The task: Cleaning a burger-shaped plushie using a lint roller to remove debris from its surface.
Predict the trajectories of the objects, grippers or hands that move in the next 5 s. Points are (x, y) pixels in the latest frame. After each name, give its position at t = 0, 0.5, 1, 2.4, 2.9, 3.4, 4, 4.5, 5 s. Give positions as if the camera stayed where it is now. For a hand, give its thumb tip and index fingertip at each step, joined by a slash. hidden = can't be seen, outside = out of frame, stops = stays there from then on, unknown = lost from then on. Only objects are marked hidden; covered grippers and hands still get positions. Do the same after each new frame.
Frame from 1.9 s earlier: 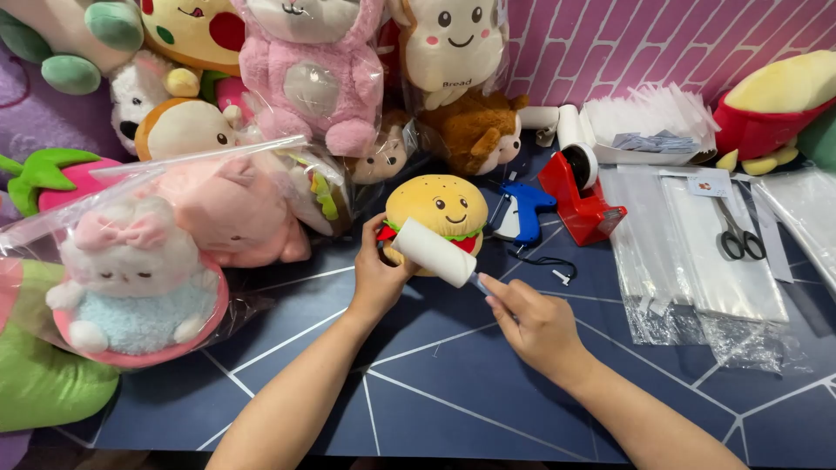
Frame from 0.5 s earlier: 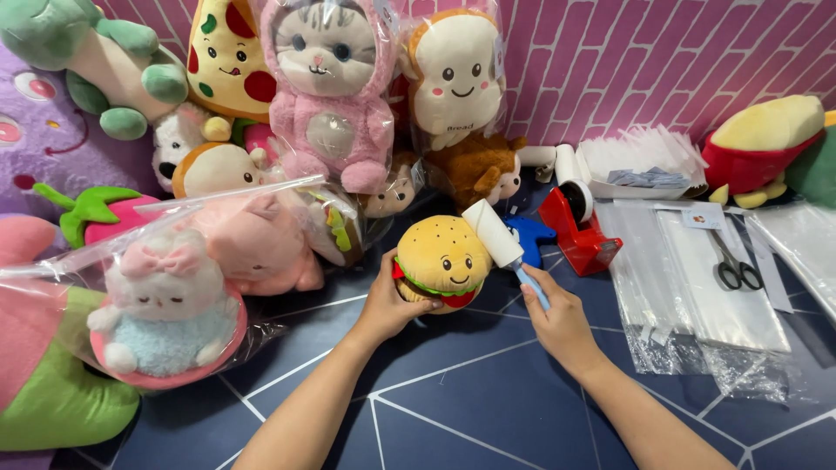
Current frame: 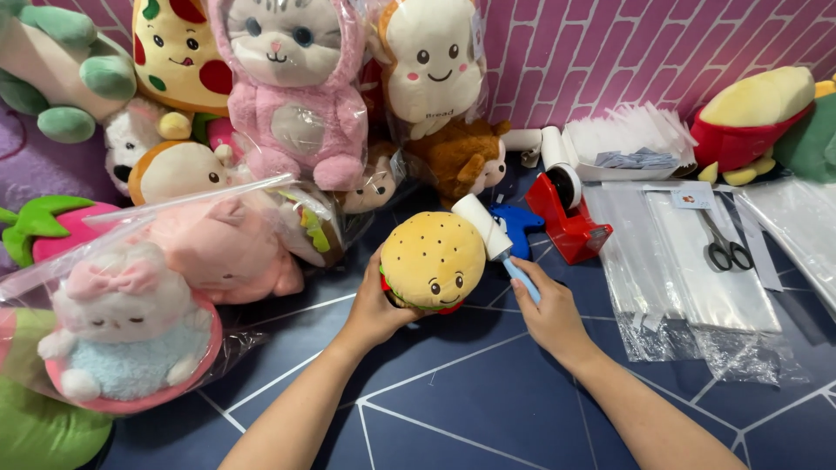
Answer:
white lint roller with blue handle: (487, 232) (485, 231) (439, 286) (445, 274) (472, 241) (469, 244) (488, 229) (487, 232) (509, 235)
left hand: (437, 308)/(394, 239) (429, 315)/(384, 245) (421, 296)/(386, 245) (423, 299)/(389, 244) (423, 300)/(400, 243) (424, 298)/(393, 243) (428, 300)/(389, 244) (425, 300)/(380, 238) (421, 291)/(385, 234)
right hand: (514, 281)/(508, 263) (514, 284)/(508, 266) (486, 319)/(477, 299) (491, 317)/(483, 296) (508, 292)/(504, 269) (509, 296)/(502, 275) (516, 279)/(512, 259) (521, 284)/(519, 270) (529, 283)/(526, 273)

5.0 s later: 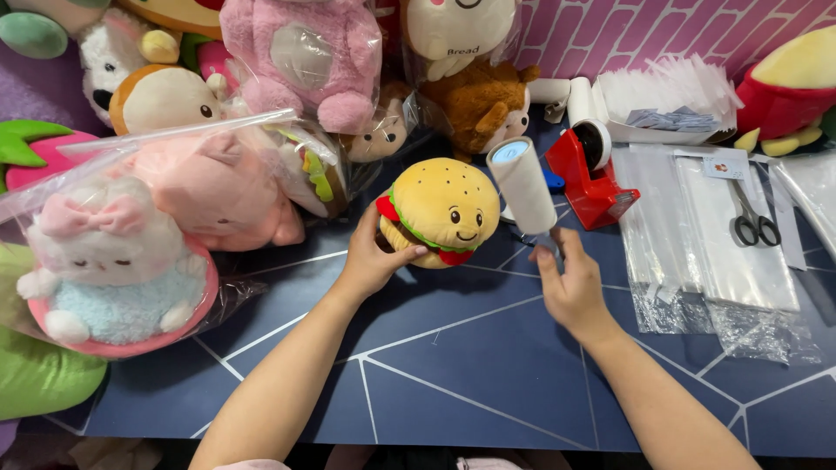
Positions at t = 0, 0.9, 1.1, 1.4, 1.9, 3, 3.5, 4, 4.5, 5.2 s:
burger-shaped plushie: (439, 211) (438, 220) (434, 216) (430, 215) (427, 207) (427, 206) (431, 205) (431, 205) (434, 191) (434, 192)
white lint roller with blue handle: (526, 196) (503, 203) (464, 243) (498, 218) (488, 226) (491, 217) (499, 208) (495, 210) (489, 213) (491, 200)
left hand: (429, 249)/(393, 187) (433, 263)/(390, 181) (431, 258)/(388, 180) (433, 251)/(389, 179) (424, 233)/(384, 181) (413, 225)/(371, 185) (422, 230)/(410, 209) (416, 229)/(407, 218) (407, 223)/(410, 215) (417, 227)/(387, 204)
right hand: (544, 248)/(541, 237) (525, 251)/(523, 247) (497, 282)/(498, 270) (522, 261)/(518, 257) (512, 263)/(511, 260) (514, 259)/(509, 249) (518, 253)/(507, 250) (515, 255)/(505, 249) (512, 257)/(502, 248) (519, 248)/(514, 231)

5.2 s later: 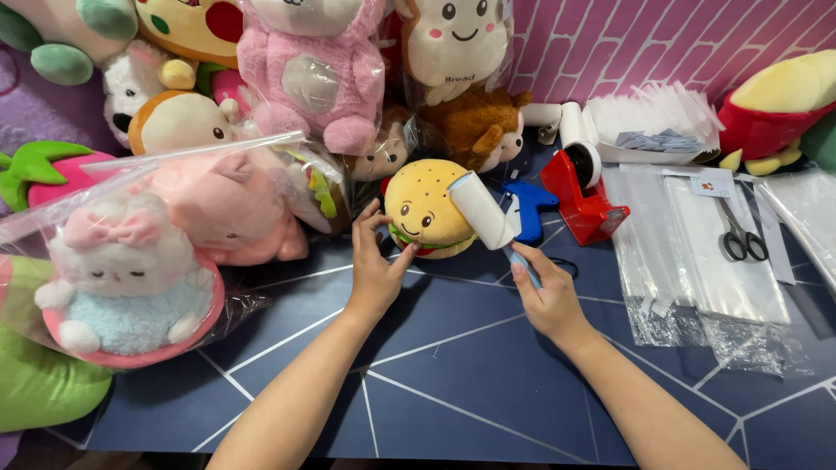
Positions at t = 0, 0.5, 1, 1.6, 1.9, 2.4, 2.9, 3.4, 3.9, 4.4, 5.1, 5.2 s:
burger-shaped plushie: (432, 209) (435, 205) (438, 206) (450, 191) (451, 197) (452, 195) (430, 201) (427, 211) (430, 221) (422, 219) (428, 224) (428, 223)
white lint roller with blue handle: (487, 217) (495, 211) (502, 203) (520, 197) (520, 196) (516, 195) (489, 211) (483, 227) (509, 209) (475, 228) (457, 254) (448, 261)
left hand: (416, 243)/(388, 221) (425, 242)/(394, 206) (429, 244)/(390, 196) (425, 252)/(404, 209) (425, 254)/(405, 210) (412, 230)/(411, 235) (394, 227)/(393, 237) (404, 245)/(396, 252) (419, 263)/(409, 268) (419, 260)/(409, 267) (392, 247)/(386, 261) (392, 246)/(386, 261)
right hand: (516, 262)/(510, 246) (521, 258)/(517, 242) (526, 251)/(522, 234) (543, 247)/(542, 229) (539, 244)/(536, 227) (537, 245)/(534, 228) (516, 256)/(512, 239) (508, 274)/(505, 255) (537, 255)/(530, 239) (509, 271)/(503, 255) (495, 296)/(489, 280) (491, 296)/(483, 277)

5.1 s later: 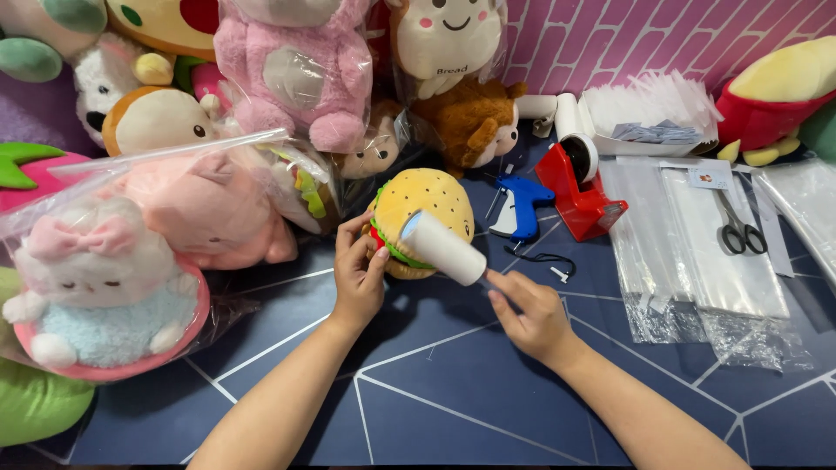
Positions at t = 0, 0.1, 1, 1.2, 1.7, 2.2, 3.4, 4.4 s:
white lint roller with blue handle: (451, 252) (442, 260) (446, 254) (483, 215) (465, 234) (442, 259) (483, 219) (432, 278)
left hand: (383, 246)/(377, 261) (384, 245)/(378, 260) (394, 249)/(383, 263) (399, 254)/(388, 267) (430, 279)/(385, 193) (432, 280)/(383, 196) (429, 280)/(392, 234) (425, 281)/(388, 202)
right hand: (490, 294)/(484, 278) (486, 294)/(478, 274) (484, 293)/(478, 274) (508, 265)/(506, 253) (495, 274)/(490, 258) (477, 294)/(474, 276) (511, 262)/(505, 256) (474, 299)/(469, 282)

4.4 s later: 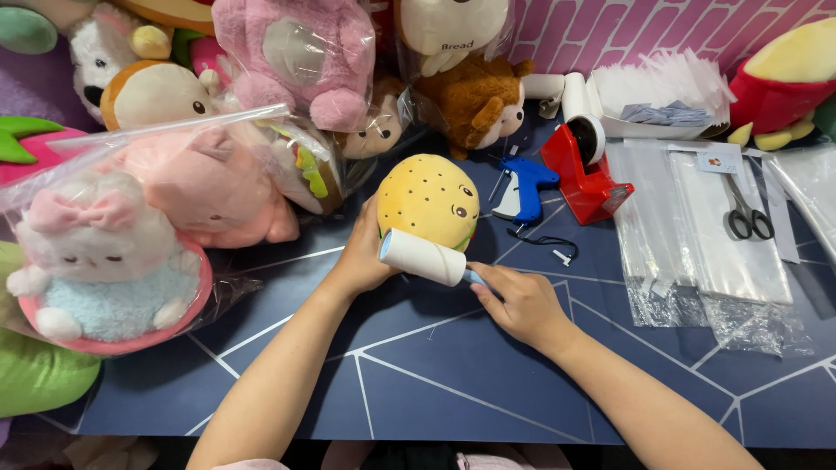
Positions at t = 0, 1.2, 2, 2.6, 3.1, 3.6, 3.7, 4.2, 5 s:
white lint roller with blue handle: (432, 261) (462, 228) (435, 259) (481, 204) (459, 228) (477, 217) (484, 201) (473, 237) (503, 191)
left hand: (425, 264)/(389, 184) (435, 253)/(375, 179) (432, 256)/(379, 182) (430, 257)/(396, 187) (423, 256)/(398, 193) (431, 269)/(421, 205) (430, 270)/(423, 204) (430, 264)/(394, 195) (437, 265)/(410, 195)
right hand: (474, 283)/(469, 265) (493, 273)/(493, 256) (478, 291)/(473, 271) (512, 248)/(511, 235) (503, 268)/(499, 251) (518, 254)/(514, 238) (525, 247)/(523, 231) (518, 261)/(517, 247) (544, 233)/(548, 221)

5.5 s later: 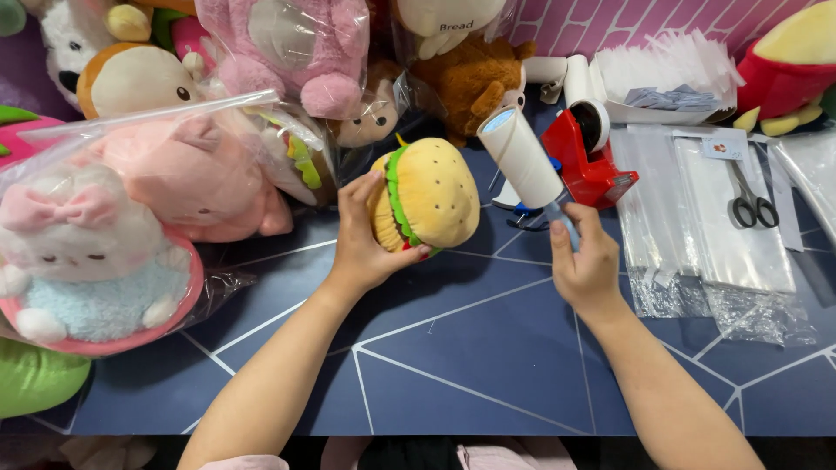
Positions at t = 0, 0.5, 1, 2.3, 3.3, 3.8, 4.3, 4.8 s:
burger-shaped plushie: (425, 196) (421, 193) (431, 198) (432, 204) (432, 215) (438, 217) stops
white lint roller with blue handle: (526, 166) (506, 172) (503, 170) (432, 249) (475, 201) (499, 177) (413, 315) (517, 179)
left hand: (429, 251)/(377, 173) (420, 238)/(369, 171) (411, 231)/(382, 178) (420, 254)/(385, 174) (426, 261)/(399, 179) stops
right hand: (560, 222)/(562, 214) (539, 220)/(539, 214) (532, 219)/(530, 219) (489, 277)/(478, 263) (512, 242)/(513, 227) (529, 223)/(526, 224) (468, 317)/(475, 320) (547, 216)/(568, 250)

